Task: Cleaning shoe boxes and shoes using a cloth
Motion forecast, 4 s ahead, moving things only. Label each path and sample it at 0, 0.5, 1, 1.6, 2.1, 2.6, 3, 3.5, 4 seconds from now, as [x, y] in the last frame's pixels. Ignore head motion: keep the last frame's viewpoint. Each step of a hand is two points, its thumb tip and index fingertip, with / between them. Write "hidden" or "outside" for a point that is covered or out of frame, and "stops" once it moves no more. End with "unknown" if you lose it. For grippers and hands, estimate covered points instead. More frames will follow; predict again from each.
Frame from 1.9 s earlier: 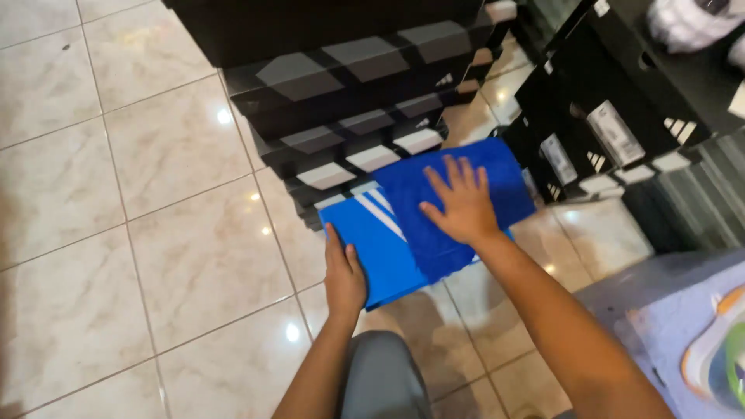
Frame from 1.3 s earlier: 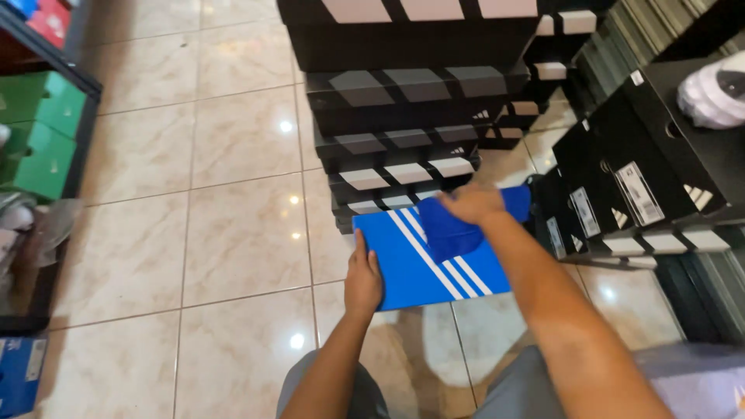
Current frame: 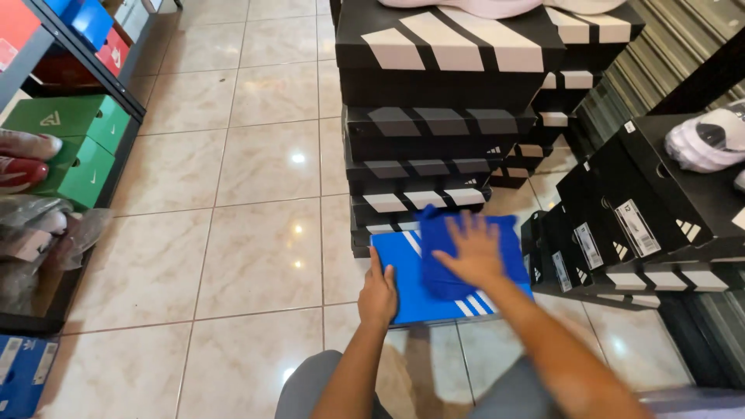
dark blue cloth: [468, 253] [480, 248] [489, 247] [486, 261] [502, 304] [461, 314] [422, 308] [417, 320] [480, 302]
left hand: [388, 267]/[371, 249] [390, 268]/[372, 249] [389, 267]/[372, 248] [411, 276]/[372, 248] stops
right hand: [433, 258]/[444, 223] [444, 250]/[460, 223] [456, 254]/[461, 225] [477, 250]/[502, 238] [509, 294]/[514, 299] [458, 283]/[456, 296] [416, 277]/[410, 296] [442, 334]/[446, 305] [461, 269]/[460, 269]

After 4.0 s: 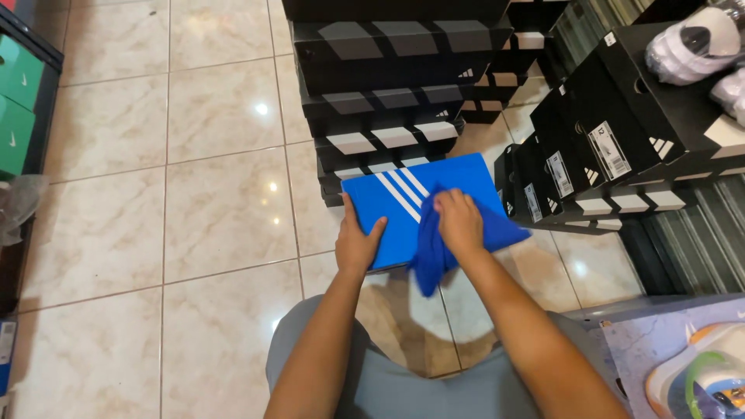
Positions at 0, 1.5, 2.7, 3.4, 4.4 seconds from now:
dark blue cloth: [456, 239] [376, 219] [362, 237] [401, 153] [363, 143]
blue shoe box with white stripes: [424, 213] [430, 220] [441, 211] [420, 197] [408, 198]
left hand: [384, 218]/[343, 194] [368, 194]/[355, 199] [353, 215]/[340, 241] [439, 151]/[424, 151] [389, 140]/[371, 146]
right hand: [436, 207]/[435, 208] [445, 224]/[462, 198] [503, 167]/[502, 170] [486, 149]/[483, 139] [479, 161]/[473, 143]

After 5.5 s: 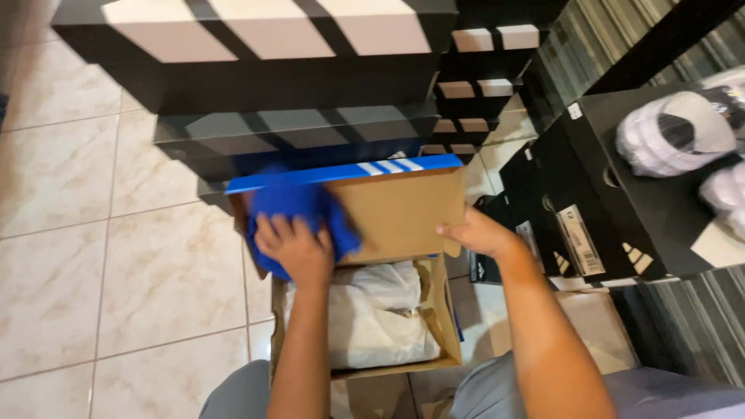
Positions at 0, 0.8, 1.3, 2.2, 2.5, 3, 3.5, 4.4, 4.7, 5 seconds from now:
dark blue cloth: [298, 219] [417, 221] [291, 227] outside [277, 373] [307, 416] outside outside outside outside
blue shoe box with white stripes: [355, 270] [348, 279] [358, 270] [381, 314] [379, 313] [415, 304] [538, 400] outside outside outside
left hand: [320, 232]/[311, 220] [422, 225]/[422, 221] [313, 237]/[308, 222] [196, 395]/[200, 389] [300, 326]/[300, 309] [327, 360]/[314, 313] outside outside outside outside
right hand: [436, 232]/[431, 206] [439, 229]/[432, 205] [437, 231]/[432, 207] [469, 276]/[458, 254] [432, 302]/[442, 298] [485, 283]/[492, 272] outside outside outside outside

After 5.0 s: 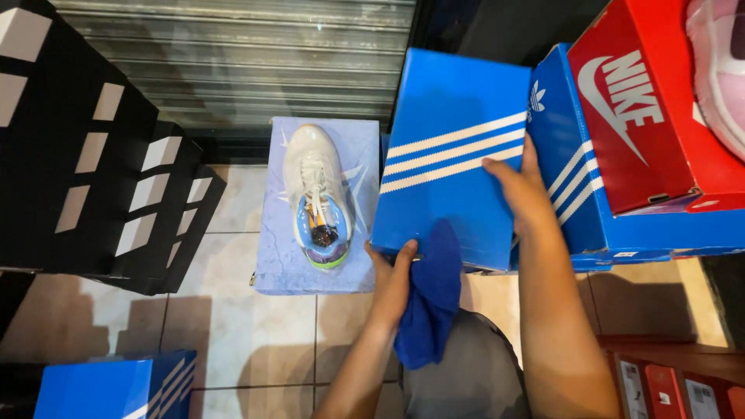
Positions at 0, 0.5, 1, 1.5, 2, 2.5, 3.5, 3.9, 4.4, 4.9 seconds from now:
dark blue cloth: [431, 297] [437, 300] [444, 296] [432, 317] [201, 386] outside outside outside outside outside
blue shoe box with white stripes: [454, 157] [441, 181] [439, 179] [452, 191] [452, 191] [452, 191] hidden hidden hidden hidden
blue shoe box with white stripes: [116, 390] [116, 390] [116, 390] [116, 390] [116, 390] [152, 415] [182, 381] [196, 371] [155, 409] [146, 418]
left hand: [421, 232]/[371, 231] [425, 249]/[376, 260] [424, 272]/[423, 252] [407, 272]/[415, 277] outside/[163, 394] outside outside outside outside outside
right hand: [475, 163]/[520, 132] [464, 184]/[492, 155] [436, 197]/[441, 169] [452, 189]/[448, 169] outside/[217, 325] outside outside outside outside outside

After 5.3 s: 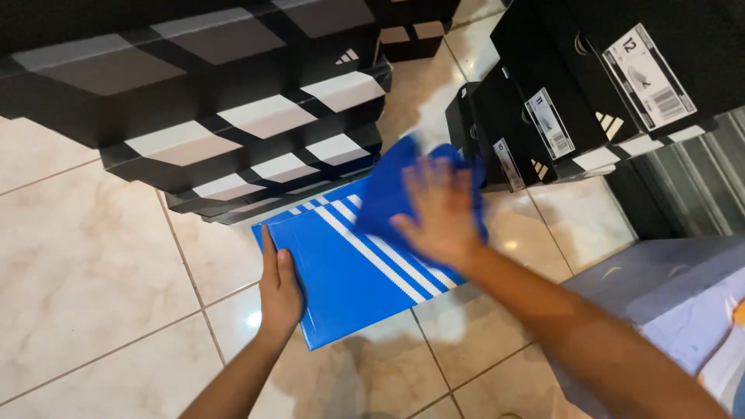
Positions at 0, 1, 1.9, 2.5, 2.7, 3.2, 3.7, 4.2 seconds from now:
dark blue cloth: [419, 200] [466, 256] [448, 247] [407, 377] [358, 313] [254, 311] [259, 307] [353, 182]
blue shoe box with white stripes: [372, 254] [370, 257] [392, 252] [389, 253] [389, 253] [378, 258] [370, 263] [371, 267]
left hand: [282, 251]/[261, 228] [310, 263]/[266, 241] [338, 269]/[318, 243] [322, 342]/[324, 275] [336, 335]/[337, 280] [231, 338]/[239, 308] [264, 314]/[260, 304] [411, 154]/[392, 160]
right hand: [390, 225]/[399, 177] [462, 234]/[473, 238] [444, 242]/[432, 239] [411, 375]/[396, 348] [382, 325]/[348, 302] [379, 275]/[368, 233] [369, 286]/[364, 239] [363, 288]/[360, 245]

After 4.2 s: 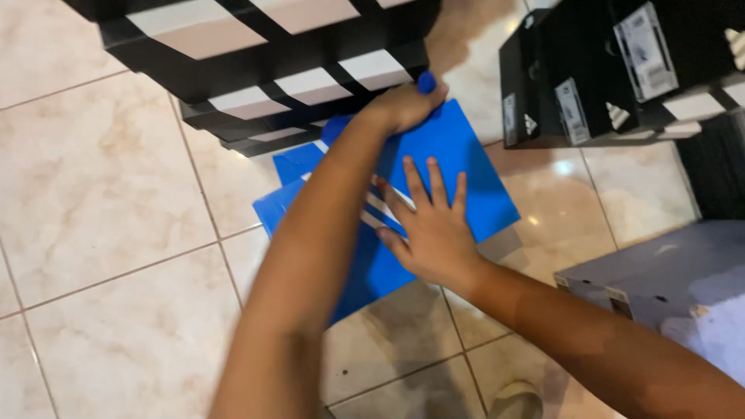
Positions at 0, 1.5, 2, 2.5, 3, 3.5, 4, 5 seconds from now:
dark blue cloth: [378, 116] [440, 144] [471, 150] [587, 146] [290, 99] [303, 82] [242, 120] [499, 181]
blue shoe box with white stripes: [390, 209] [386, 206] [378, 208] [384, 198] [325, 171] [306, 164] [312, 165] [367, 212]
left hand: [449, 84]/[425, 95] [276, 169]/[288, 176] [260, 184]/[255, 196] [194, 194]/[245, 248] [115, 166]/[144, 93] [107, 138]/[112, 86] [89, 136]/[91, 85] [266, 246]/[242, 217]
right hand: [379, 231]/[381, 184] [418, 175]/[412, 138] [464, 158]/[473, 129] [543, 127]/[518, 137] [298, 124]/[301, 80] [301, 118]/[311, 62] [262, 164]/[230, 124] [484, 158]/[490, 130]

